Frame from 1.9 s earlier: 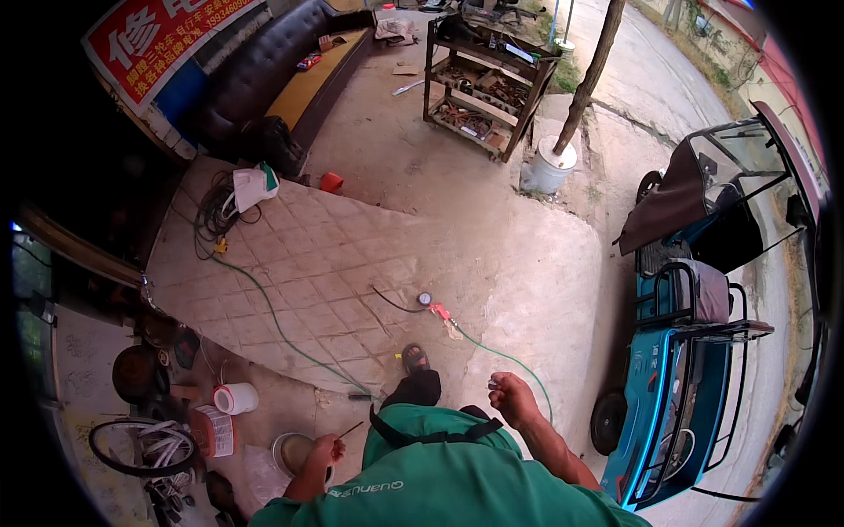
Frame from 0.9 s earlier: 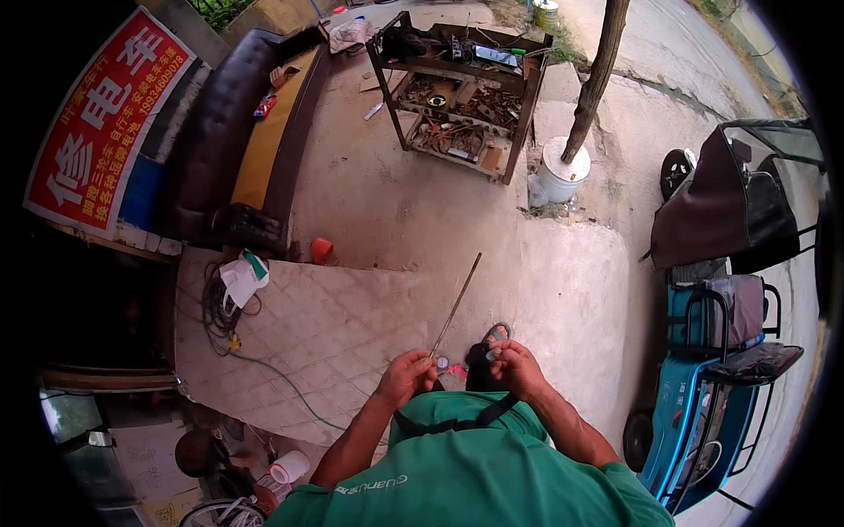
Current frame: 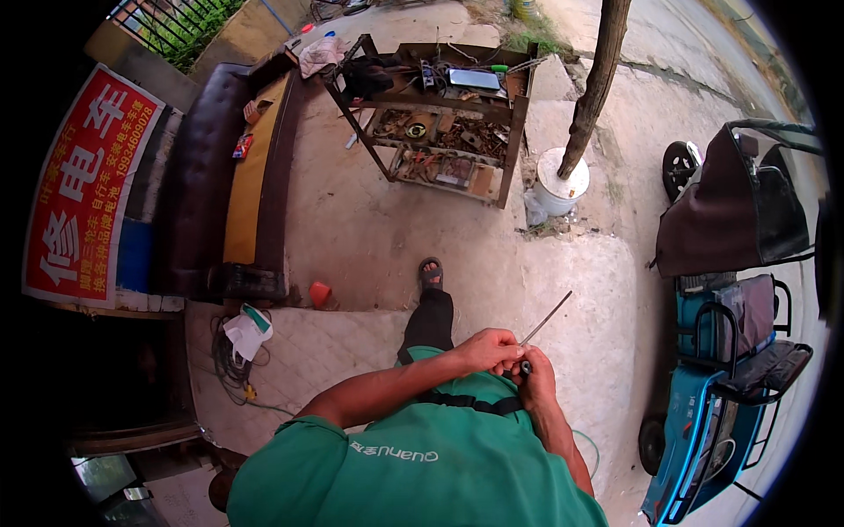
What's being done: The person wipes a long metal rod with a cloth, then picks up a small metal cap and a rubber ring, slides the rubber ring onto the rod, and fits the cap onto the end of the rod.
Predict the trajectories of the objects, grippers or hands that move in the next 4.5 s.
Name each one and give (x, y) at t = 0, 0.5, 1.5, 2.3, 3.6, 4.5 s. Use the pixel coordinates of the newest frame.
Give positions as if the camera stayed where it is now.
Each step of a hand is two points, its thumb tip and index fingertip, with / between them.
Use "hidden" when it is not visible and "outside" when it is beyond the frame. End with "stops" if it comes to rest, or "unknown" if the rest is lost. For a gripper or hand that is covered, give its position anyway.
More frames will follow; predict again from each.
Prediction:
long thin metal rod: (545, 321) (490, 273) (453, 293) (428, 279) stops
small metal cap: (526, 368) (477, 309) hidden hidden hidden hidden
left hand: (521, 349)/(515, 359) (442, 258)/(435, 263) (461, 162)/(462, 162) (467, 147)/(472, 145) (429, 144)/(440, 148) (476, 150)/(481, 146)
right hand: (529, 346)/(518, 354) (485, 292)/(477, 294) (425, 304)/(422, 306) (408, 292)/(409, 296) (411, 297)/(412, 301) (411, 298)/(410, 303)

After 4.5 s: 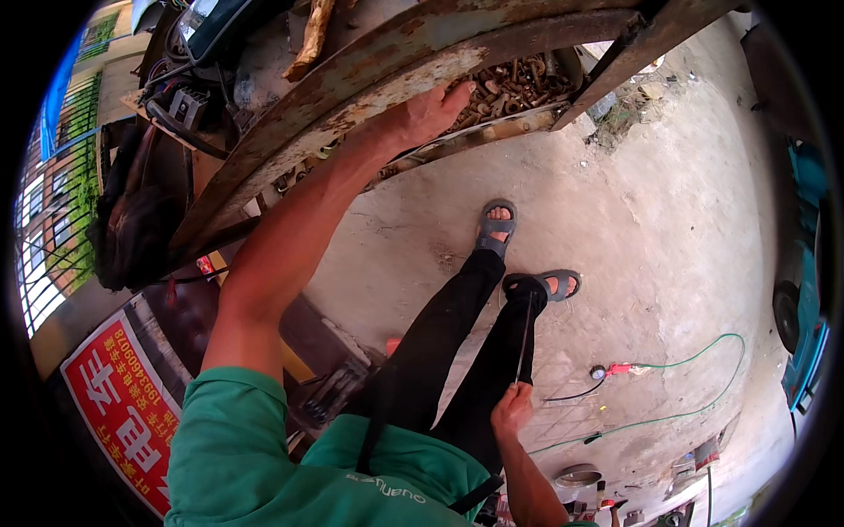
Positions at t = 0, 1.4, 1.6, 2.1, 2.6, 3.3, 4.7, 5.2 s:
left hand: (465, 97)/(467, 77) (509, 55)/(507, 35) (529, 52)/(523, 18) (465, 115)/(457, 100) (466, 36)/(454, 31) (518, 122)/(518, 79) (452, 145)/(451, 112) (374, 53)/(369, 43)

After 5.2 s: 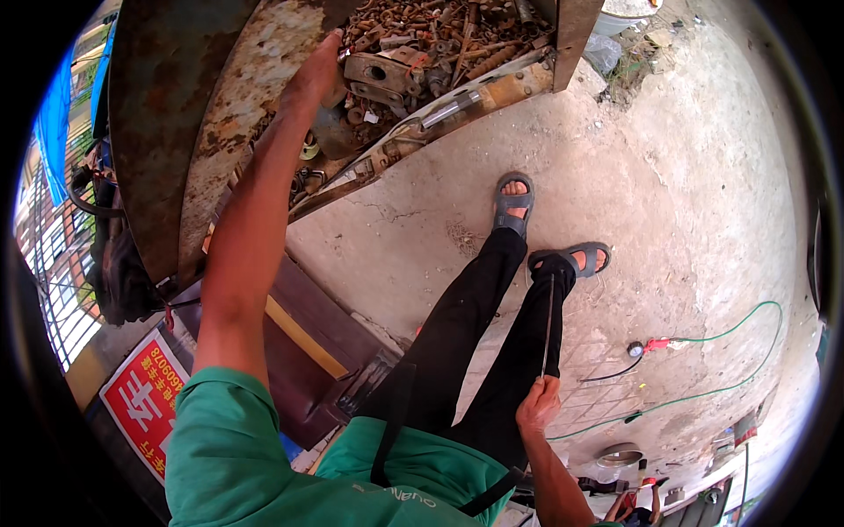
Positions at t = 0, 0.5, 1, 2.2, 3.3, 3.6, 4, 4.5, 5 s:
long thin metal rod: (549, 329) (546, 331) (546, 330) (544, 330) (558, 325) (582, 356) (588, 482) outside outside
left hand: (338, 39)/(333, 30) (366, 39)/(362, 30) outside outside (412, 210)/(418, 196) (370, 315)/(372, 300) (490, 292)/(489, 278) (541, 338)/(537, 315) (487, 377)/(477, 373)
right hand: (541, 380)/(543, 379) (540, 380)/(540, 380) (540, 379)/(540, 380) (539, 380)/(539, 382) (540, 376)/(541, 375) (559, 385)/(551, 382) (561, 482)/(557, 483) outside outside

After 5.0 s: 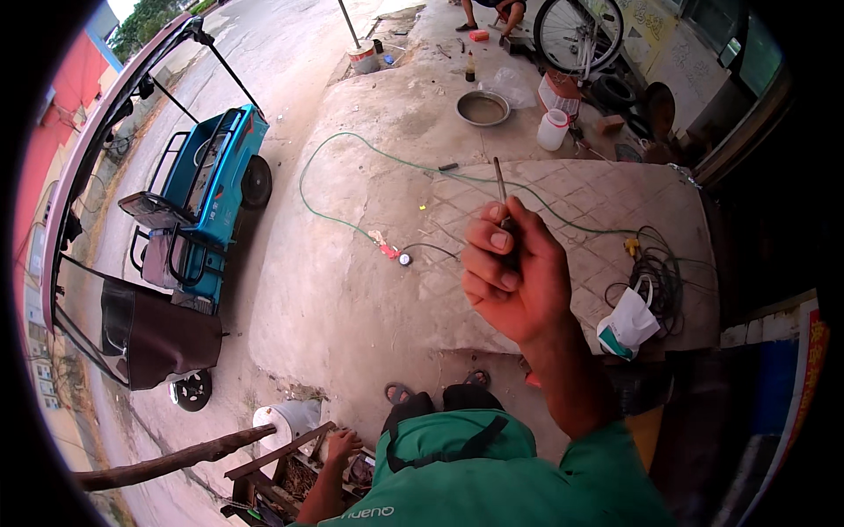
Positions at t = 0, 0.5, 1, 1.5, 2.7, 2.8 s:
long thin metal rod: (501, 188) (569, 389) (553, 380) (597, 328) (643, 341) (637, 344)
left hand: (354, 432)/(357, 436) (358, 383)/(358, 386) (386, 228)/(382, 234) (468, 214)/(462, 222) (574, 129)/(569, 133) (581, 127)/(576, 131)
right hand: (516, 201)/(504, 220) (555, 387)/(552, 392) (550, 409)/(545, 412) (601, 336)/(602, 340) (631, 332)/(624, 328) (627, 333)/(620, 329)

